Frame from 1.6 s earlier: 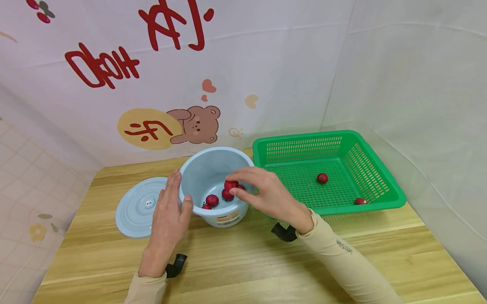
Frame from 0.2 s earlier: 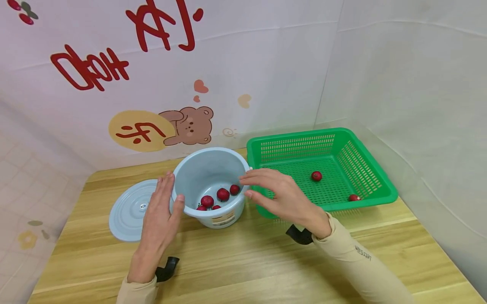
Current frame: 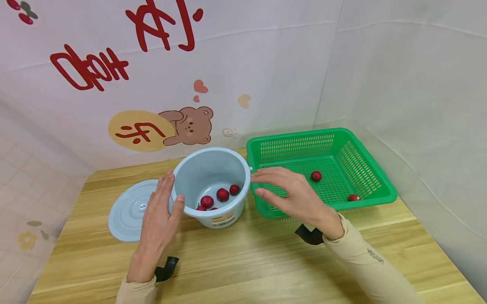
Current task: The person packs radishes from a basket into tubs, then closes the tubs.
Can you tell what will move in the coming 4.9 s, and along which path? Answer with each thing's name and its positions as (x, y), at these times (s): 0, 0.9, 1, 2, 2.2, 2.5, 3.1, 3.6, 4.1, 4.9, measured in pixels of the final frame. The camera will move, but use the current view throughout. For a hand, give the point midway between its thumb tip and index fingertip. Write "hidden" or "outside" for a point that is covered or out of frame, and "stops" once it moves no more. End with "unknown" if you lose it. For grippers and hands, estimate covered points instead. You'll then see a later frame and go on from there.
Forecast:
right hand: (255, 190) (300, 172) (305, 168) (314, 154) (313, 154) (313, 154) (314, 162) (315, 168) (315, 172) (316, 177)

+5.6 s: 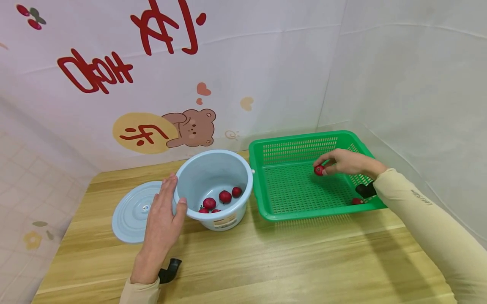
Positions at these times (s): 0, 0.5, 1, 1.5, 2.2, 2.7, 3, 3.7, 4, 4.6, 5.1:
small red radish: (320, 170) (318, 159) (313, 154) (299, 158) (273, 166) (250, 174) (236, 183) (224, 189) (222, 191) stops
right hand: (320, 171) (320, 160) (315, 155) (301, 159) (274, 168) (251, 177) (237, 186) (222, 193) (220, 194) (240, 192) (286, 183)

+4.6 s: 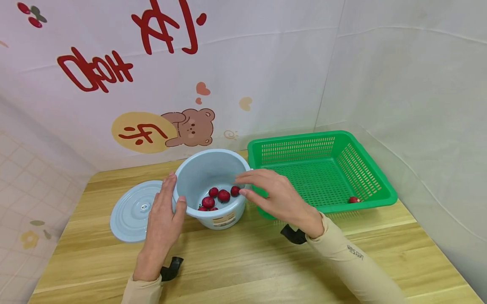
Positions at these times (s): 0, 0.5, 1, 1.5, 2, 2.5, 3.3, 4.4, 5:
small red radish: (354, 200) (354, 200) (354, 200) (354, 200) (354, 200) (354, 200) (354, 200) (354, 200) (338, 196)
right hand: (240, 190) (285, 181) (322, 178) (334, 181) (338, 184) (337, 189) (336, 185) (329, 200) (329, 205)

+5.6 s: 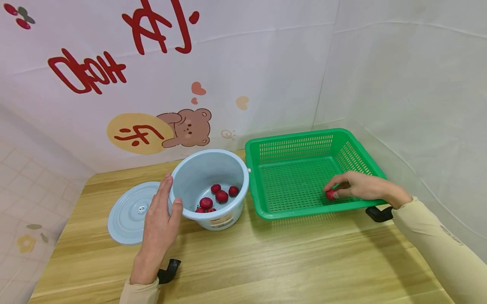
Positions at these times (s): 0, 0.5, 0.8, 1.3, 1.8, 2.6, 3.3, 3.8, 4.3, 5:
small red radish: (331, 194) (331, 188) (330, 186) (324, 186) (306, 184) (252, 188) (218, 184) (209, 184) hidden hidden
right hand: (331, 195) (334, 188) (333, 185) (330, 184) (313, 185) (257, 189) (217, 188) (206, 185) (207, 182) (212, 192)

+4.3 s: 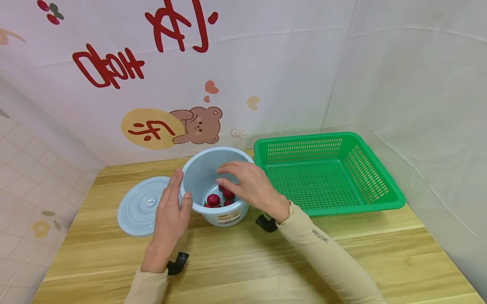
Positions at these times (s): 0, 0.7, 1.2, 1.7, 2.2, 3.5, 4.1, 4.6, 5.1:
round light blue tub lid: (150, 203) (150, 203) (150, 203) (150, 203) (150, 203) (150, 203) (144, 207) (135, 211) (126, 214)
left hand: (184, 183) (178, 183) (152, 192) (124, 199) (117, 201) (119, 199) (114, 199) (100, 207) (88, 214)
right hand: (217, 179) (224, 187) (205, 209) (172, 239) (158, 236) (166, 203) (168, 203) (165, 205) (158, 207)

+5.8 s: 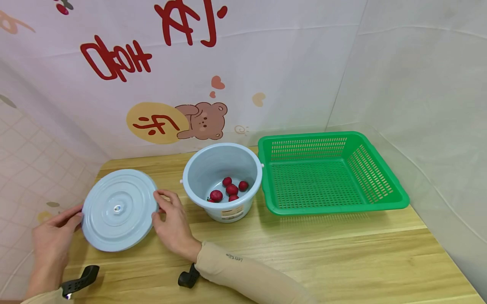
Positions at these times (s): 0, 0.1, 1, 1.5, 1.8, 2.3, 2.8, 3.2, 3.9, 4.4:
round light blue tub lid: (119, 209) (117, 209) (116, 207) (123, 202) (130, 198) (152, 191) (177, 183) (195, 176) (216, 168) (223, 164)
left hand: (83, 210) (81, 209) (74, 204) (77, 198) (81, 196) (101, 195) (125, 190) (144, 187) (167, 178) (176, 173)
right hand: (152, 204) (151, 204) (152, 203) (162, 198) (172, 193) (196, 183) (222, 176) (241, 169) (260, 161) (264, 156)

